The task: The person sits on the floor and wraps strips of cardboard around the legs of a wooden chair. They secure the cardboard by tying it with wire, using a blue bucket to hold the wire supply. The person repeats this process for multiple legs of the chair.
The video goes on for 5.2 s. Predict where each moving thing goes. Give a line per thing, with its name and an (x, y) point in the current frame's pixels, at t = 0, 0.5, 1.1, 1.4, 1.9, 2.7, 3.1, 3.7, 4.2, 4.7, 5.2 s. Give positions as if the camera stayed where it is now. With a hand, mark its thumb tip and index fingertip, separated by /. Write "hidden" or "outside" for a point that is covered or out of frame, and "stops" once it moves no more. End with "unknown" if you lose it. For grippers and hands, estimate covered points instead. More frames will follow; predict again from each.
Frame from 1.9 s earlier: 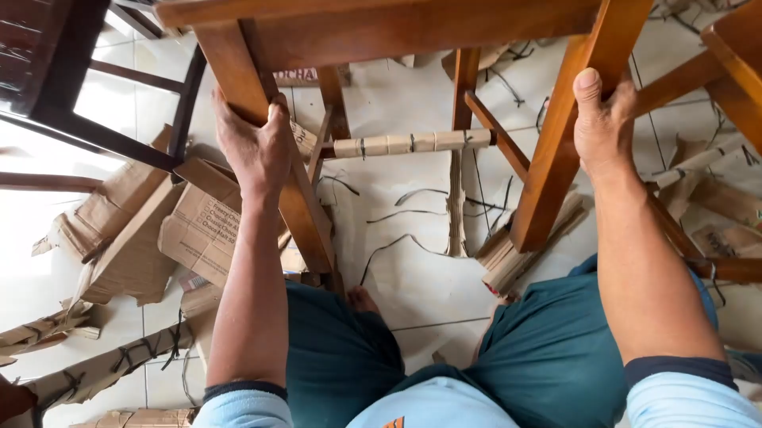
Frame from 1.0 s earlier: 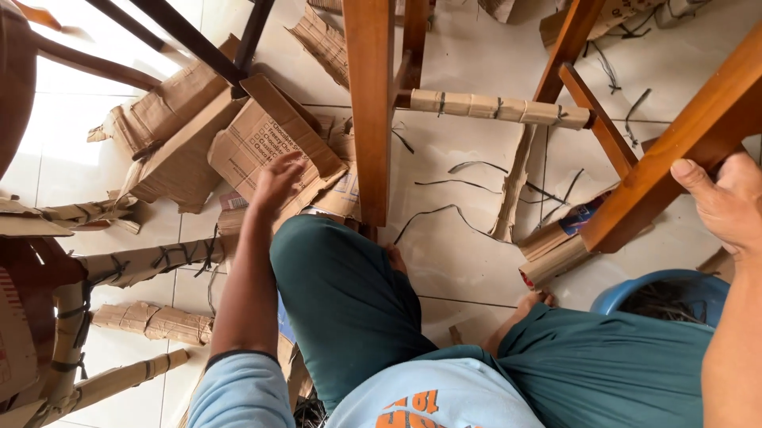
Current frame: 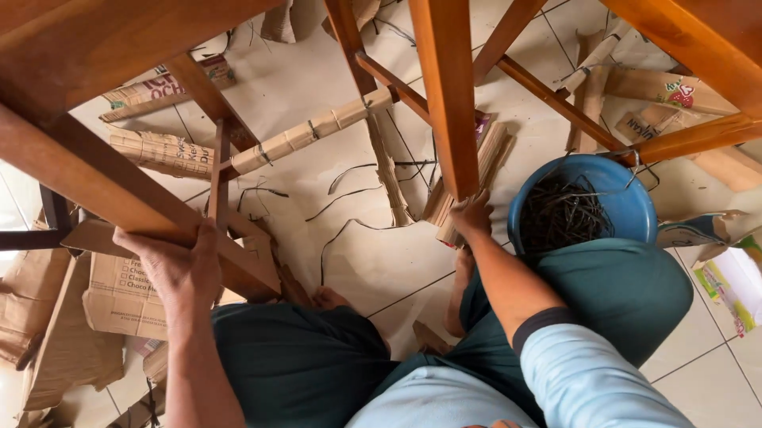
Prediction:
wooden chair with carved back: (226, 53) (189, 43) (187, 22) (186, 31) (189, 22) (206, 17) stops
creased brown cardboard sheet: (482, 172) (482, 143) (491, 150) (482, 146) (483, 145) (499, 115) (476, 123) (424, 107) (427, 93) (421, 78) (425, 86)
left hand: (207, 224)/(147, 225) (190, 230)/(109, 227) (190, 234)/(128, 223) (194, 226)/(124, 225) (188, 221)/(129, 230) (248, 212)/(244, 193) (469, 180)/(472, 143) (419, 147)/(407, 148) (418, 136)/(396, 113) (457, 125)/(407, 87) (483, 121)/(446, 110)
right hand: (456, 210)/(485, 190) (490, 180)/(486, 168) (456, 188)/(472, 182) (458, 162)/(457, 173) (451, 149)/(480, 161) (518, 127)/(509, 118) (504, 156)/(495, 140) (477, 117)/(468, 116) (418, 140)/(442, 114) (423, 165)/(451, 120) (497, 199)/(540, 178)

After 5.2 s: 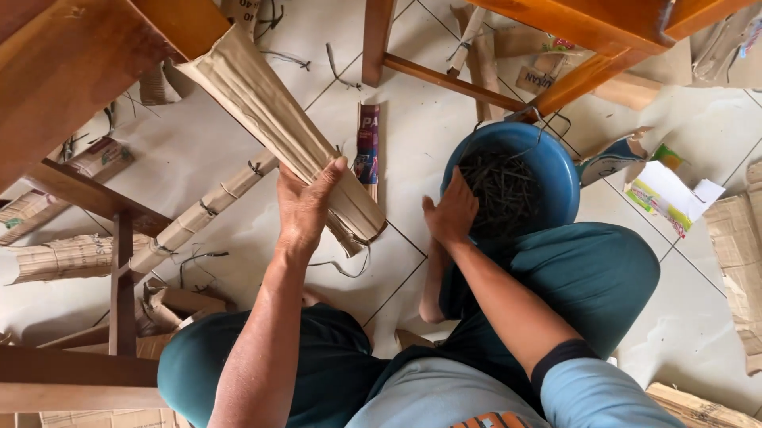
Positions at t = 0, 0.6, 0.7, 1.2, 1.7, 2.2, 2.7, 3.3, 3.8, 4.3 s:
creased brown cardboard sheet: (292, 137) (283, 138) (281, 140) (283, 143) (285, 137) (289, 142) (288, 140) (285, 147) (283, 157) (310, 155)
blue bucket of ties: (512, 184) (418, 168) (417, 178) stops
dark grey tie strand: hidden hidden hidden hidden (421, 157) (418, 93) (448, 66) (439, 58) (307, 101) hidden
left hand: (356, 155)/(324, 150) (352, 153)/(320, 147) (352, 152)/(320, 146) (350, 162)/(316, 150) (354, 166)/(319, 156) (335, 164)/(312, 144) (334, 165)/(312, 144) (325, 170)/(274, 143) (291, 116)/(212, 98) (206, 74)/(255, 77)
right hand: (425, 200)/(455, 168) (378, 218)/(379, 199) (396, 200)/(396, 190) (437, 166)/(441, 173) (417, 166)/(417, 166) (429, 96)/(425, 98) (455, 64)/(458, 69) (445, 60)/(437, 52) (301, 98)/(276, 88) (300, 76)/(289, 79)

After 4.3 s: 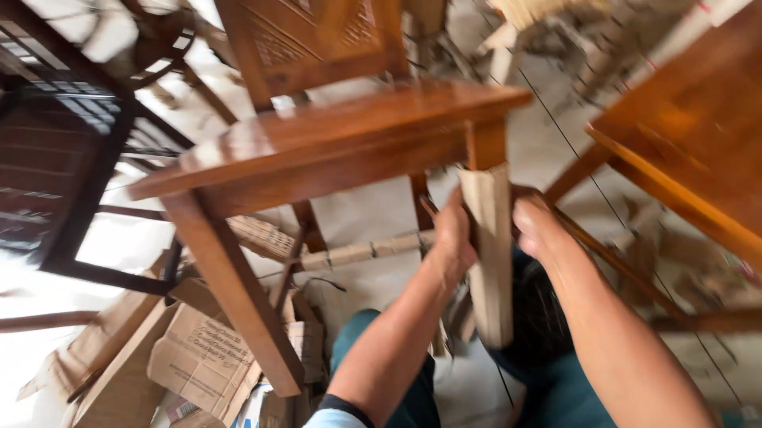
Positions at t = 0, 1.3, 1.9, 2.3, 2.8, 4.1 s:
creased brown cardboard sheet: (489, 252) (493, 255) (486, 223) (491, 241) stops
dark grey tie strand: hidden hidden (476, 209) (520, 211) (521, 207) (482, 221)
left hand: (461, 174)/(477, 186) (466, 205)/(473, 213) (522, 256)/(527, 247) (498, 228)/(505, 202) (496, 215)/(508, 205) (475, 195)/(472, 166)
right hand: (503, 198)/(492, 196) (467, 213)/(511, 181) (494, 226)/(493, 211) (510, 207)/(499, 215) (543, 193)/(518, 204) (496, 220)/(486, 214)

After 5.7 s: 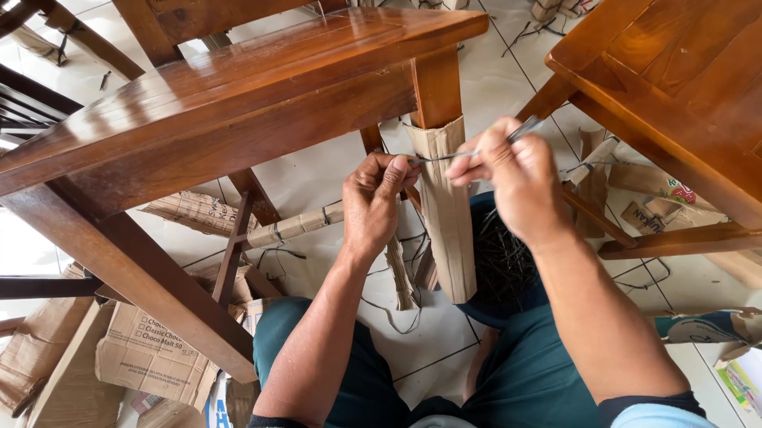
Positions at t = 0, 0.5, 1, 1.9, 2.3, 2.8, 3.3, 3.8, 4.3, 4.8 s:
dark grey tie strand: (438, 157) (469, 163) (470, 158) (462, 158) (453, 152) (456, 139) (454, 153) (454, 147) (456, 143) (449, 135)
left hand: (402, 157)/(410, 170) (446, 166)/(445, 174) (450, 150)/(445, 165) (443, 145)/(447, 157) (430, 141)/(441, 153) (400, 133)/(411, 143) (407, 134)/(415, 142) (433, 140)/(422, 132) (436, 150)/(452, 141) (440, 144)/(448, 138)
right hand: (480, 131)/(473, 162) (503, 155)/(491, 162) (506, 258)/(483, 256) (476, 185)/(496, 134) (507, 125)/(478, 155) (531, 102)/(502, 130) (490, 148)/(460, 170) (518, 122)/(489, 147) (470, 144)/(452, 158) (455, 146)/(453, 134)

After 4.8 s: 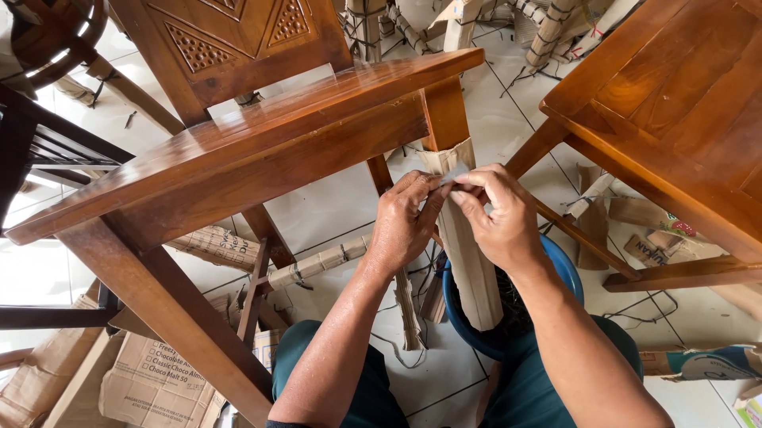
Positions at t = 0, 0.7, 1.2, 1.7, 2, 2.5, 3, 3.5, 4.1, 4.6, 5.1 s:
creased brown cardboard sheet: (468, 235) (468, 235) (468, 235) (468, 235) (468, 235) (468, 235) (468, 235) (468, 235) (468, 235) (460, 226) (456, 220)
dark grey tie strand: (452, 177) (428, 174) (427, 166) (433, 167) (429, 171) (436, 181) (444, 186) (453, 183) (445, 188) stops
left hand: (444, 186)/(451, 181) (446, 183)/(452, 183) (434, 185)/(423, 163) (439, 197)/(428, 176) (434, 193)/(431, 180) (445, 197)/(441, 191) (420, 199)/(420, 201) (431, 192)/(433, 200) (430, 191)/(432, 197) (469, 243)/(439, 217) (506, 305)/(467, 280)
right hand: (459, 187)/(456, 177) (456, 186)/(461, 191) (447, 190)/(440, 182) (452, 189)/(445, 186) (450, 191)/(449, 194) (452, 190)/(452, 193) (475, 179)/(480, 182) (476, 174)/(471, 189) (477, 163)/(470, 179) (453, 285)/(479, 242) (457, 303)/(484, 284)

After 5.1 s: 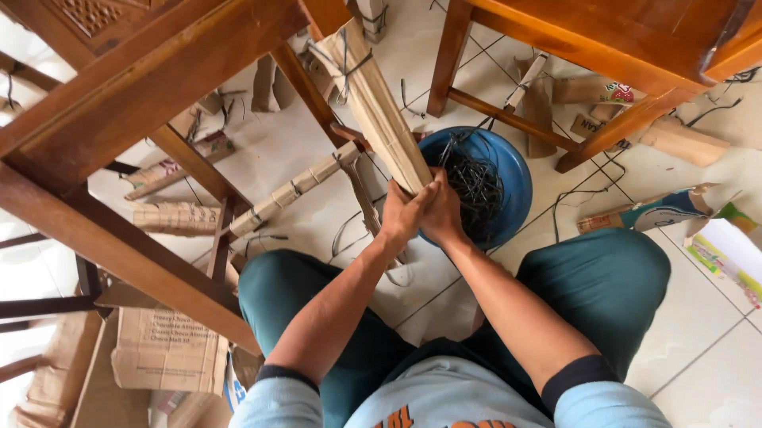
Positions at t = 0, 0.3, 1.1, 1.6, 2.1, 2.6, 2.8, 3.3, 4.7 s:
creased brown cardboard sheet: (381, 119) (384, 121) (381, 119) (381, 115) (382, 116) (386, 136) (390, 141) (380, 125) (380, 125)
dark grey tie strand: hidden hidden hidden (463, 172) (510, 125) (431, 174) (396, 194) (440, 174) (425, 179)
left hand: (440, 183)/(409, 177) (436, 186)/(416, 180) (452, 204)/(430, 206) (450, 200)/(429, 200) (451, 191)/(427, 190) (382, 170)/(420, 186) (397, 178)/(418, 184) (388, 185)/(393, 191) (425, 182)/(427, 187)
right hand: (405, 201)/(426, 178) (408, 211)/(426, 183) (467, 202)/(462, 197) (464, 179)/(469, 171) (495, 107)/(493, 118) (421, 176)/(408, 181) (423, 177)/(410, 184) (446, 160)/(444, 170) (436, 173)/(440, 180)

